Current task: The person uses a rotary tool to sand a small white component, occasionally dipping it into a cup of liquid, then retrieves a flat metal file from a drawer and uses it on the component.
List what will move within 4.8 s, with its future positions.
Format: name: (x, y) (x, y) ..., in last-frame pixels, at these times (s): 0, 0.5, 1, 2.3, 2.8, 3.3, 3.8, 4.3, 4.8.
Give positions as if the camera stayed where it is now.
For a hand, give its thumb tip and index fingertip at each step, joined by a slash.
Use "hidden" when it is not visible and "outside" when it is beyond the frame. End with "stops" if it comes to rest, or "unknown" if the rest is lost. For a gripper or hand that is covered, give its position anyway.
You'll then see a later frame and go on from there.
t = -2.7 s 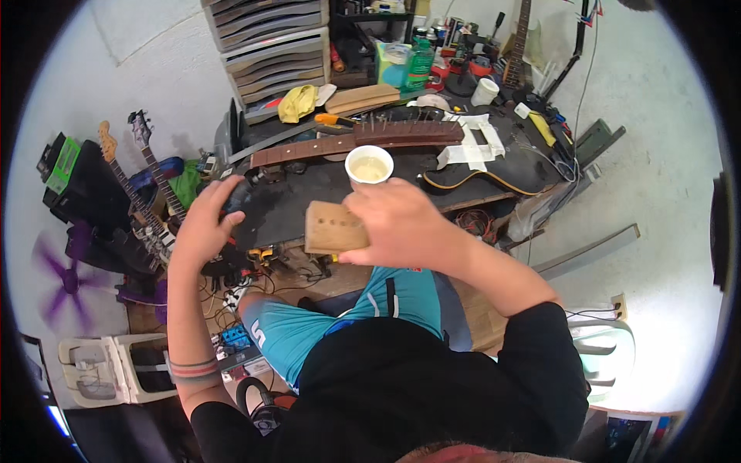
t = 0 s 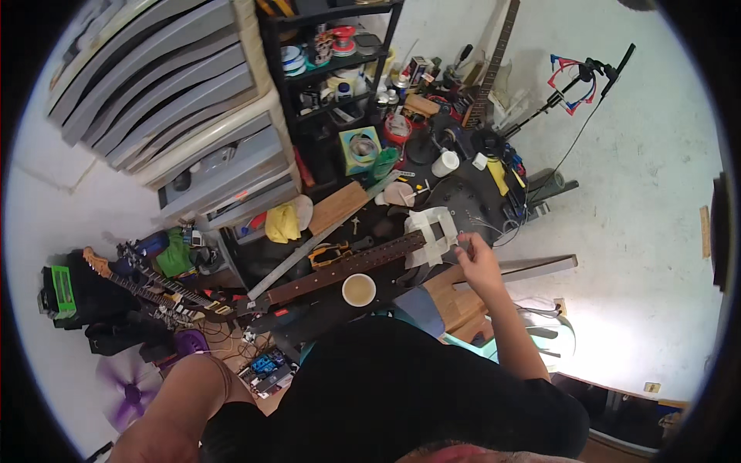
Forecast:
gray drawer with blue mallet and clamp: (252, 206) (252, 206) (259, 194) (281, 231) (276, 235) (272, 237) (276, 225) (287, 248) (280, 247)
small thin silvery-white fret wire: (456, 242) (344, 241) (248, 198) hidden hidden hidden hidden hidden hidden
right hand: (457, 250)/(460, 240) (347, 250)/(345, 232) (259, 193)/(253, 197) (303, 269)/(310, 281) (302, 273)/(307, 284) (298, 273)/(299, 282) (302, 256)/(295, 268) (320, 293)/(329, 307) (316, 296)/(324, 305)

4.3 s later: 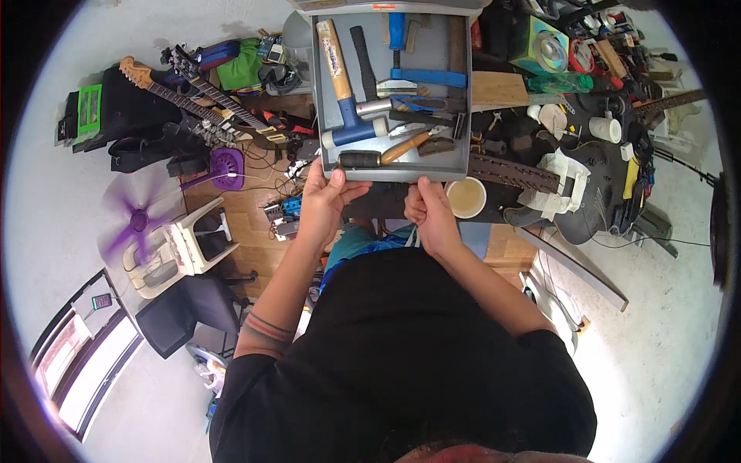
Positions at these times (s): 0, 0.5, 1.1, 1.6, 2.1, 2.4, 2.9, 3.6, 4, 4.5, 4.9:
gray drawer with blue mallet and clamp: (393, 98) (389, 93) (394, 82) (393, 52) (388, 34) (390, 27) stops
gray drawer with files and small hammer: hidden hidden hidden hidden hidden hidden (382, 41) (378, 47) (385, 72) (389, 102) (390, 109)
left hand: (340, 165)/(341, 151) (339, 162)/(340, 148) (324, 141)/(331, 134) (323, 82)/(332, 81) (326, 42)/(327, 42) (330, 28)/(328, 37) (346, 24)/(394, 29) (359, 37)/(376, 39) (358, 90)/(378, 88) (354, 143)/(379, 134) (356, 160)/(382, 152)
right hand: (422, 175)/(422, 197) (412, 174)/(415, 190) (414, 158)/(403, 161) (415, 94)/(402, 105) (411, 47)/(403, 59) (410, 33)/(403, 45) (423, 30)/(416, 48) (422, 28)/(440, 34) (424, 27)/(442, 34) (434, 31)/(449, 35) (381, 67)/(416, 65)

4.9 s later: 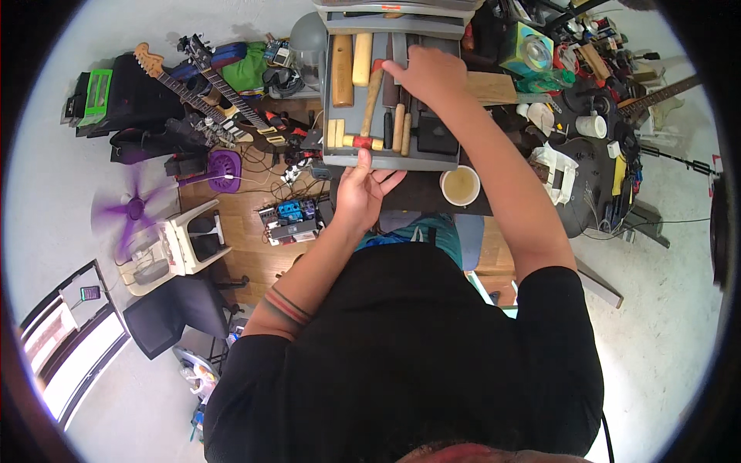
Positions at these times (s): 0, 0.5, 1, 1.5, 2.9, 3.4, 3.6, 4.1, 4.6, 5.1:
gray drawer with files and small hammer: (391, 102) (394, 101) (391, 95) (393, 66) hidden hidden hidden hidden hidden hidden
flat silver metal file: (399, 49) (412, 78) (448, 123) (446, 151) (393, 202) (386, 189) (379, 191) stops
blue rotary tool: (378, 160) (378, 160) (378, 160) (378, 160) (378, 160) (378, 160) (376, 206) (375, 203) (390, 229) (392, 230)
left hand: (358, 147)/(382, 143) (364, 150)/(384, 146) (366, 143)/(379, 134) (374, 84)/(385, 81) (376, 208)/(387, 192) (370, 187)/(387, 179) (359, 168)/(364, 152) (369, 169)/(378, 147) (374, 190)/(384, 174) (387, 188)/(392, 173)
right hand: (384, 65)/(416, 65) (430, 104)/(440, 116) (483, 143)/(462, 176) (477, 171)/(460, 202) (396, 240)/(397, 230) (429, 236)/(428, 233) (431, 227)/(432, 223) (408, 192)/(414, 184) (417, 194)/(421, 188) (418, 191)/(420, 189)

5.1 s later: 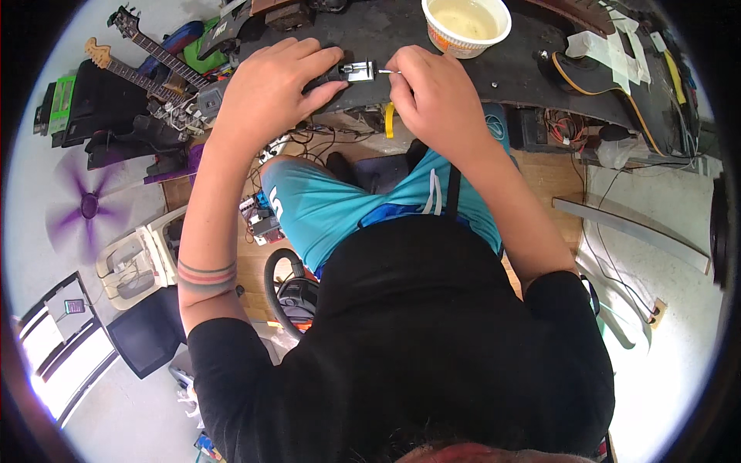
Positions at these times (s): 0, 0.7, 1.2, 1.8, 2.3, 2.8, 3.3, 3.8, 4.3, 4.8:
flat silver metal file: (359, 73) (359, 73) (359, 73) (359, 73) (359, 73) (359, 73) (359, 73) (359, 73) (337, 80) (316, 86)
blue rotary tool: (284, 86) (283, 83) (285, 81) (194, 127) (203, 157) (221, 160) (218, 163) (166, 89) (262, 88) (154, 113)
left hand: (334, 82)/(337, 52) (336, 79)/(332, 49) (324, 81)/(333, 46) (153, 60)/(168, 47) (155, 104)/(170, 95) (170, 97)/(186, 98) (164, 105)/(179, 97) (214, 63)/(187, 46) (306, 90)/(309, 57) (178, 97)/(164, 87)
right hand: (396, 78)/(397, 71) (393, 75)/(391, 68) (397, 74)/(398, 64) (257, 179)/(264, 130) (246, 200)/(244, 161) (281, 227)/(264, 147) (249, 197)/(274, 160) (372, 86)/(383, 52) (366, 91)/(367, 69) (377, 88)/(368, 68)

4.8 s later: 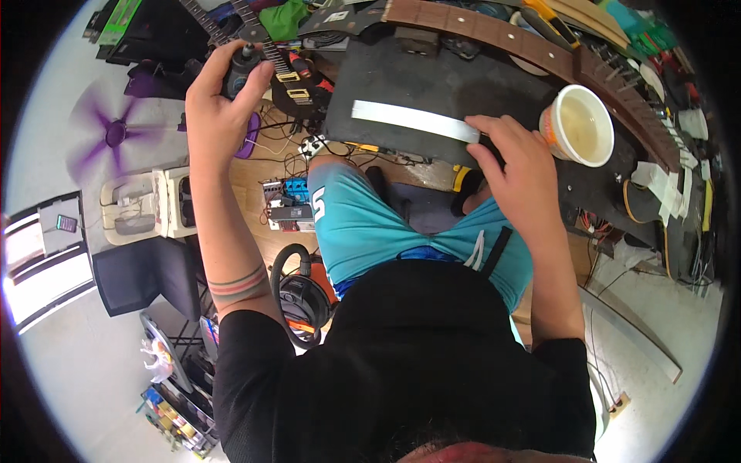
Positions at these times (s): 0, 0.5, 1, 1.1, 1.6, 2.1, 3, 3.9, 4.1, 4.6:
flat silver metal file: (417, 119) (420, 119) (390, 91) (411, 131) (405, 128) (444, 134) stops
blue rotary tool: (240, 74) (229, 127) (242, 149) (239, 153) (250, 138) (352, 113) (375, 114) (379, 119) stops
small thin silvery-white fret wire: hidden hidden hidden hidden hidden hidden (513, 181) (504, 162) (502, 159) (482, 143)
left hand: (270, 66)/(254, 48) (249, 117)/(234, 102) (262, 143)/(246, 125) (261, 147)/(247, 128) (267, 131)/(256, 110) (393, 122)/(397, 85) (412, 133)/(425, 105) (417, 134)/(446, 99) (419, 132)/(439, 97) (424, 134)/(444, 104)
right hand: (473, 147)/(472, 124) (482, 146)/(482, 117) (394, 103)/(421, 89) (407, 96)/(440, 96) (443, 132)/(456, 107) (501, 158)/(491, 151) (513, 179)/(502, 168) (510, 175)/(517, 167) (511, 174)/(518, 164) (490, 154)/(500, 146)

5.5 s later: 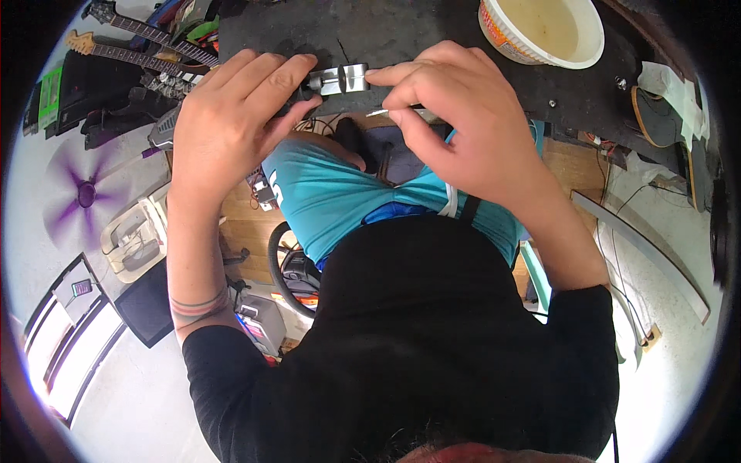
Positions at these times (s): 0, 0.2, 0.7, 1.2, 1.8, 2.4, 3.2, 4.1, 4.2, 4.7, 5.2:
small thin silvery-white fret wire: (384, 111) (387, 75) (381, 75) (380, 76) (378, 76) stops
right hand: (400, 112)/(404, 103) (402, 78)/(405, 70) (396, 75)/(407, 66) (396, 78)/(408, 70) unknown

